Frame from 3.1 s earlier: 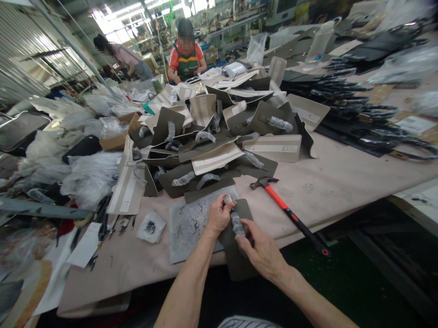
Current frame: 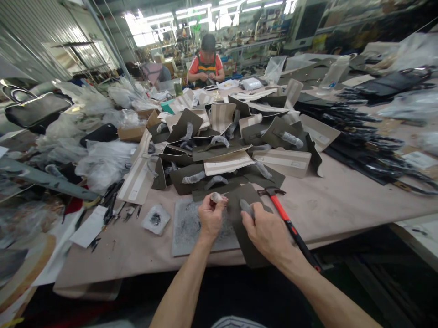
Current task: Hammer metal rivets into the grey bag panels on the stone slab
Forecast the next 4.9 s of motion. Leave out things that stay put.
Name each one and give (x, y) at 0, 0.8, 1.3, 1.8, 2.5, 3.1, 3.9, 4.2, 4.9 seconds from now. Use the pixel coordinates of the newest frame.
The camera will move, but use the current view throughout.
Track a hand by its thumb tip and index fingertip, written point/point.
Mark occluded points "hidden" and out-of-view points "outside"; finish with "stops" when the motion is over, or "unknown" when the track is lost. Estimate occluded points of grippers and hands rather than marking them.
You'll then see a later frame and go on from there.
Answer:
red and black claw hammer: (289, 224) (289, 224) (285, 222) (269, 216) (275, 215) (284, 219) stops
metal rivet punch: (216, 198) (223, 201) (228, 201) (230, 206) (231, 207) (228, 205) (209, 210) stops
grey bag panel with wrapped handle: (250, 223) (238, 239) (238, 239) (238, 242) (239, 243) (236, 239) (127, 303) outside hidden
left hand: (225, 198)/(222, 197) (229, 202)/(228, 201) (231, 206)/(232, 205) (232, 209)/(234, 208) (233, 210)/(235, 209) (234, 208)/(233, 207) (209, 212)/(213, 207) (213, 214)/(213, 210) (212, 210)/(213, 208)
right hand: (245, 213)/(250, 215) (254, 220)/(256, 214) (280, 225)/(282, 226) (265, 216)/(275, 224) (270, 218)/(278, 226) (235, 235)/(236, 225) unknown

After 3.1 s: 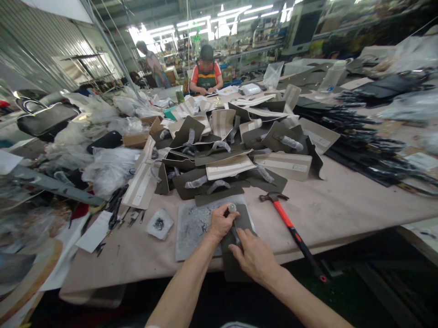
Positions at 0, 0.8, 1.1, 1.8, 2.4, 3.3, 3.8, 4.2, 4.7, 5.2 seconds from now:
red and black claw hammer: (290, 227) (290, 227) (290, 227) (290, 227) (290, 227) (290, 227) (280, 225) (268, 223) (275, 210) (282, 219)
metal rivet punch: (231, 209) (213, 214) (214, 214) (212, 212) (204, 211) (228, 204) (231, 207) stops
grey bag panel with wrapped handle: (240, 243) (134, 306) outside hidden hidden hidden hidden hidden hidden hidden
grey bag panel with wrapped handle: (220, 154) (220, 154) (220, 154) (213, 155) (237, 238) (242, 245) stops
left hand: (237, 211)/(236, 210) (213, 216)/(216, 211) (216, 218)/(216, 214) (215, 214)/(217, 212) (210, 211)/(207, 208) (233, 206)/(232, 205) (235, 212)/(237, 210) stops

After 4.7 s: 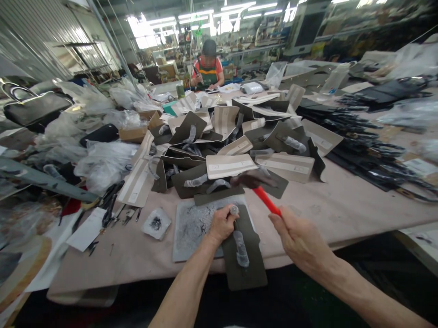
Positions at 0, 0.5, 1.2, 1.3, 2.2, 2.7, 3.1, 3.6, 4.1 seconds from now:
red and black claw hammer: (279, 214) (283, 223) (288, 227) (289, 228) (289, 228) (288, 228) (284, 230) (279, 232) (287, 214)
metal rivet punch: (233, 210) (234, 211) (196, 198) (193, 197) (227, 206) (230, 204) (231, 205) (229, 204) (235, 208)
grey bag panel with wrapped handle: (244, 249) (244, 250) (251, 232) (239, 236) (244, 245) stops
left hand: (236, 216)/(239, 216) (237, 216)/(239, 214) (206, 197)/(202, 196) (204, 197)/(200, 196) (234, 208)/(233, 206) (236, 208)/(235, 206) (237, 209)/(236, 207) (235, 207)/(234, 206) (237, 212)/(240, 210)
right hand: (268, 222)/(275, 231) (279, 220)/(283, 229) (256, 228)/(248, 229) (246, 234)/(239, 236) (265, 246)/(252, 225) (290, 234)/(291, 231) unknown

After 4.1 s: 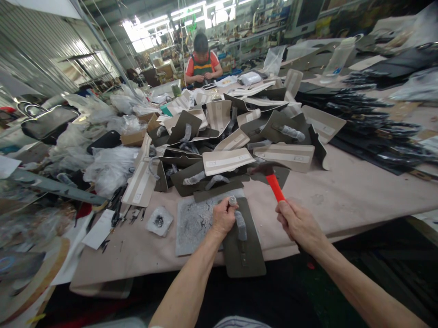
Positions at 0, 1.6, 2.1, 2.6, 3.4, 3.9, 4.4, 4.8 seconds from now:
red and black claw hammer: (283, 204) hidden hidden (294, 213) stops
metal rivet punch: (232, 201) hidden hidden hidden (214, 198) (216, 200) (231, 195) (233, 196)
grey bag panel with wrapped handle: (228, 161) (228, 161) (228, 161) (228, 161) (242, 193) (252, 232) (250, 236) (248, 235)

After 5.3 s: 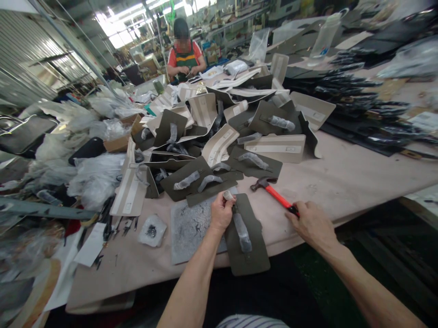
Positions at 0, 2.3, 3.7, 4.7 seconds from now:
red and black claw hammer: (290, 208) (296, 213) (285, 216) (268, 217)
metal rivet punch: (228, 196) (202, 179) (226, 201) (233, 206)
grey bag panel with wrapped handle: (245, 235) (236, 220) (241, 240) (242, 241)
left hand: (233, 199)/(233, 197) (218, 183)/(213, 179) (232, 202)/(232, 202) (234, 209)/(237, 207)
right hand: (289, 211)/(295, 211) (229, 223)/(230, 209) (283, 218)/(288, 219) (269, 211)/(282, 220)

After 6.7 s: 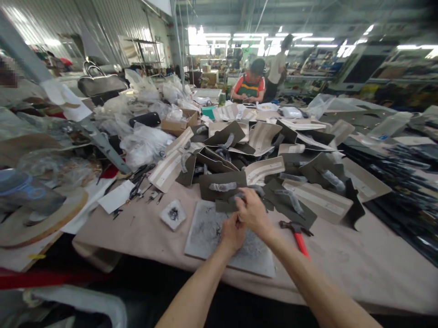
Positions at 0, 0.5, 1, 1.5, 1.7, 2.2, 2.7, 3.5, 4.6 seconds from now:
red and black claw hammer: (302, 249) (302, 249) (302, 249) (302, 249) (302, 249) (302, 249) (305, 262) (342, 246) (312, 243)
metal rivet punch: hidden (239, 215) (233, 214) (244, 211) (248, 214) (255, 218) (255, 217) (259, 222) (259, 224)
grey bag panel with wrapped handle: (291, 204) (291, 199) (270, 248) (256, 262) stops
right hand: (235, 201)/(235, 193) (291, 194)/(293, 192) (273, 228)/(275, 214) (254, 249)/(258, 234) (255, 251)/(254, 238) (291, 251)/(293, 244) (303, 260)/(303, 259) (320, 243)/(321, 254) (302, 240)/(304, 251)

